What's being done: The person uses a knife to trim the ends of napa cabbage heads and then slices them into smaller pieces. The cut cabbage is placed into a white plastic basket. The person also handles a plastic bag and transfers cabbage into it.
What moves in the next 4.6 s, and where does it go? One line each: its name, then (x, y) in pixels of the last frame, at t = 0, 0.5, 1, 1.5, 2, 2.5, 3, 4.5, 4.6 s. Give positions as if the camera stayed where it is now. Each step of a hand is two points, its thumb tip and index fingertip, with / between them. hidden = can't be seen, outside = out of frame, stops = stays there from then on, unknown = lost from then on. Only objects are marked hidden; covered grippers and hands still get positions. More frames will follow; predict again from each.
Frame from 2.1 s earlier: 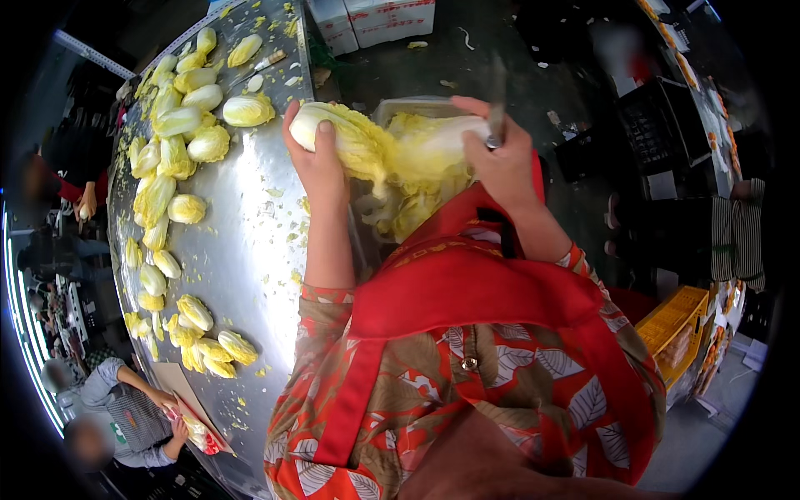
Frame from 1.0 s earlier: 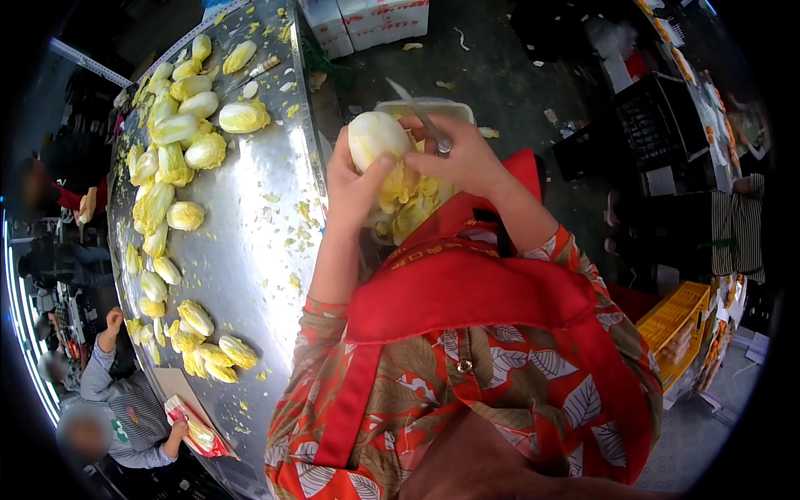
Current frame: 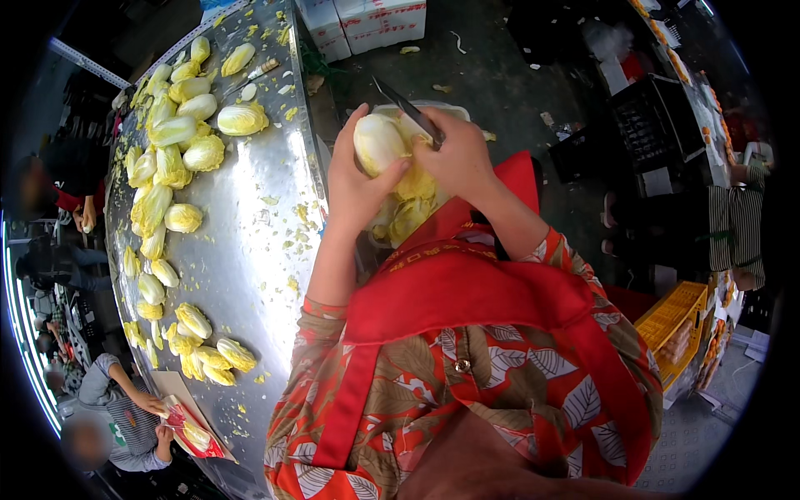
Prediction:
knife with white handle: (415, 115) (429, 117) (438, 111) (433, 132) (442, 150) (435, 136) (417, 101) (417, 124) (412, 125)
napa cabbage head: (381, 150) (385, 162) (359, 183) (377, 146) (342, 124) (337, 122) (348, 137) (349, 153) (350, 152)
left hand: (405, 165)/(366, 111) (413, 183)/(385, 116) (320, 161)/(365, 117) (343, 132)/(371, 111) (320, 121)/(334, 94) (325, 117)/(326, 97) (308, 116)/(347, 98) (367, 136)/(356, 117) (367, 135)/(356, 116)
right hand: (419, 145)/(413, 116) (428, 135)/(422, 106) (437, 129)/(439, 93) (413, 157)/(396, 134) (426, 164)/(406, 141) (411, 158)/(398, 125) (391, 139)/(388, 122) (395, 170)/(390, 139) (392, 174)/(387, 141)

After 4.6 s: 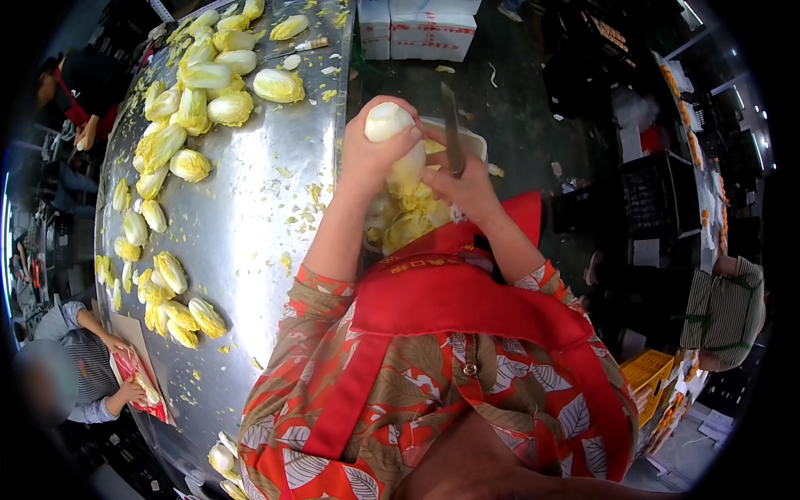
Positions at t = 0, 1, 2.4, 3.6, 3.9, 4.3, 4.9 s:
knife with white handle: (452, 137) (486, 147) (473, 155) (505, 192) (407, 152) (385, 163) (404, 177)
napa cabbage head: (398, 144) (373, 161) (169, 267) (162, 256) stops
napa cabbage head: (190, 165) (190, 165) (190, 165) (216, 172) (301, 170) (367, 158) (391, 178)
left hand: (415, 133)/(409, 113) (397, 153)/(396, 144) (181, 277)/(158, 263) (207, 170)/(210, 162) (301, 168)/(302, 144) (386, 184)/(368, 133) (402, 207)/(400, 153)
right hand: (423, 177)/(424, 145) (480, 159)/(481, 136) (487, 178)/(487, 177) (506, 211)/(506, 210) (420, 163)/(419, 156) (408, 163)/(411, 156) (427, 177)/(426, 169)

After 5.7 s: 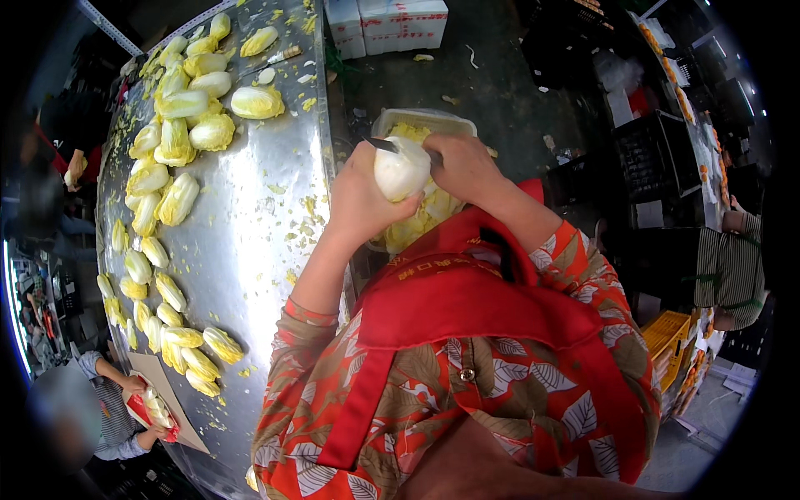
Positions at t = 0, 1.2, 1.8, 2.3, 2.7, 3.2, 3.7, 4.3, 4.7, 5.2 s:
knife with white handle: (388, 146) (448, 122) (433, 123) (449, 119) (427, 120) (469, 140) (431, 117) (461, 115) (447, 157) (471, 140)
napa cabbage head: (400, 170) (396, 164) (396, 166) (405, 155) (406, 159) (365, 153) (396, 170) (404, 174) (400, 171) (379, 173)
left hand: (415, 193)/(384, 149) (397, 148)/(379, 127) (385, 144)/(393, 128) (421, 168)/(398, 131) (411, 160)/(398, 126) (331, 128)/(351, 108) (374, 139)/(385, 121) (387, 146)/(395, 134) (414, 183)/(385, 131) (374, 165)/(368, 130)
right hand: (428, 161)/(431, 155) (429, 149)/(426, 145) (417, 163)/(414, 138) (431, 163)/(423, 128) (432, 157)/(431, 126) (446, 155)/(451, 137) (420, 165)/(408, 133) (431, 157)/(423, 137) (423, 165)/(417, 138) (446, 148)/(451, 135)

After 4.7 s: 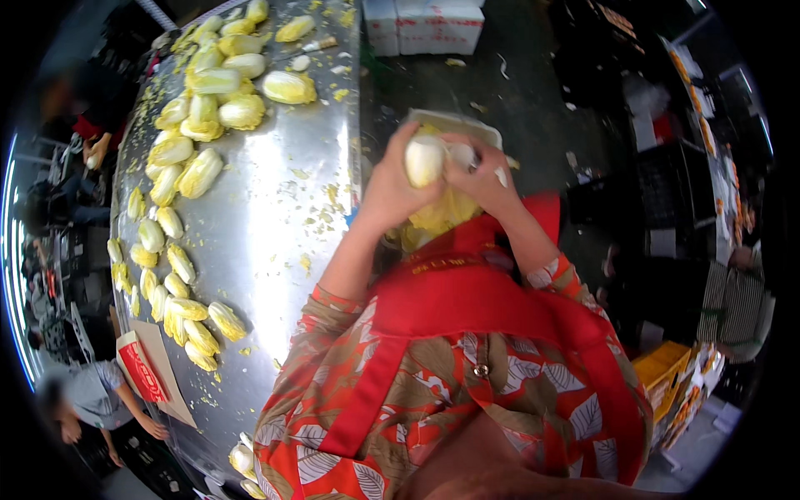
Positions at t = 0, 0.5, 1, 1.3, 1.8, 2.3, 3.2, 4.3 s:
knife with white handle: (474, 160) (498, 147) (440, 131) (448, 133) (450, 144) (474, 156) (477, 169) (487, 209)
napa cabbage head: (426, 169) (409, 168) (420, 180) (406, 192) (416, 169) (403, 159) (260, 203) (169, 217)
left hand: (439, 182)/(416, 128) (402, 160)/(399, 125) (420, 161)/(405, 121) (398, 160)/(413, 131) (388, 135)/(410, 117) (424, 164)/(411, 135) (275, 193)/(257, 183) (219, 187)/(197, 165)
right hand: (450, 165)/(447, 138) (474, 152)/(479, 140) (427, 176)/(425, 143) (450, 178)/(432, 154) (425, 183)/(425, 148) (442, 182)/(442, 156) (460, 195)/(456, 184) (477, 221)/(477, 208)

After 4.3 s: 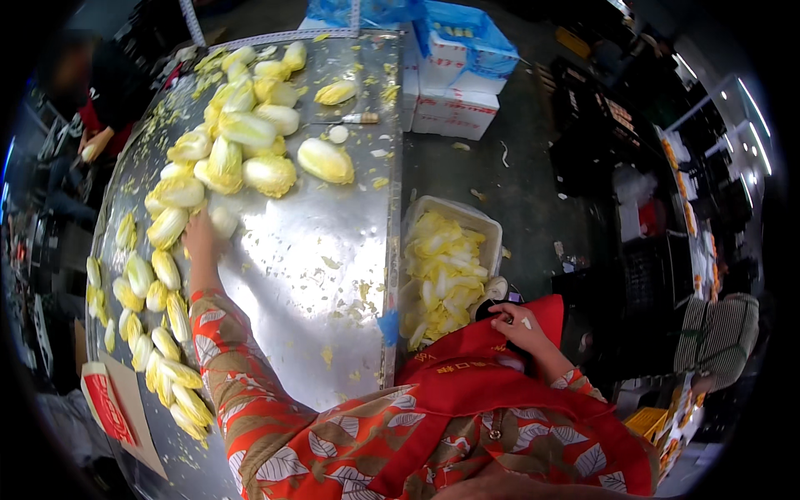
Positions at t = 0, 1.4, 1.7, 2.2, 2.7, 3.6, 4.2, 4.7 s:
knife with white handle: (502, 312) (503, 259) (512, 277) (507, 271) (507, 277) (506, 259) (498, 259) (518, 251)
napa cabbage head: (215, 225) (466, 271) (453, 274) (484, 279) (479, 287) (487, 292) (480, 289) (455, 293)
left hand: (223, 248)/(202, 216) (447, 253)/(437, 234) (413, 244)/(447, 235) (468, 275)/(455, 242) (469, 276)/(468, 251) (485, 295)/(476, 261) (482, 306)/(470, 252) (429, 271)/(451, 265)
right hand: (493, 323)/(492, 311) (487, 296)/(487, 253) (495, 291)/(501, 259) (489, 289)/(488, 259) (491, 295)/(496, 252) (496, 292)/(507, 247) (492, 291)/(503, 248) (511, 277)/(521, 245)

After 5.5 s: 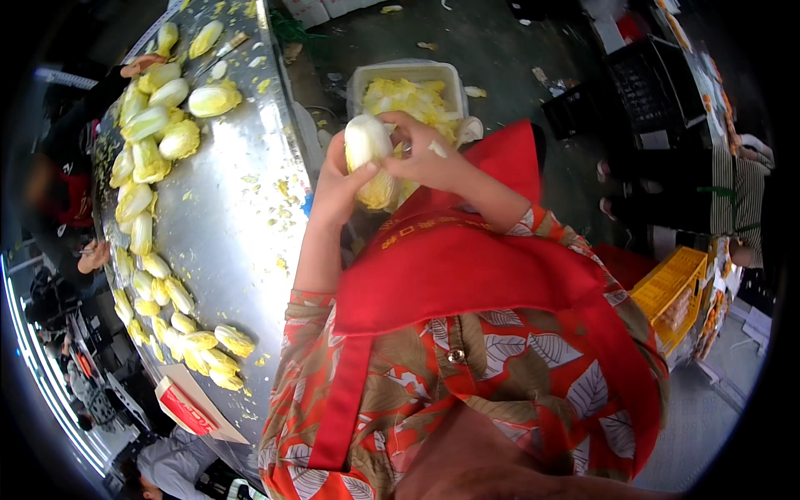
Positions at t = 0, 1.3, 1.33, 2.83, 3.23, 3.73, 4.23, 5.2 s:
knife with white handle: (400, 147) (413, 210) (414, 208) (431, 144) (417, 156) (412, 122) (380, 94) (394, 118)
napa cabbage head: (370, 160) (356, 183) (359, 180) (395, 120) (360, 137) (361, 137) (363, 123) (299, 167)
white plastic basket: (408, 122) (406, 142) (408, 143) (416, 146) (403, 122) stops
left hand: (374, 163)/(361, 130) (365, 179)/(347, 173) (365, 174)/(347, 167) (401, 124)/(386, 116) (360, 133)/(352, 133) (336, 128)/(345, 124) (365, 116)/(357, 110) (296, 154)/(288, 134)
right hand: (383, 165)/(379, 123) (430, 205)/(414, 203) (428, 203)/(412, 200) (437, 145)/(429, 136) (425, 151)/(415, 151) (421, 129)/(423, 131) (378, 127)/(372, 108) (399, 138)/(391, 124)

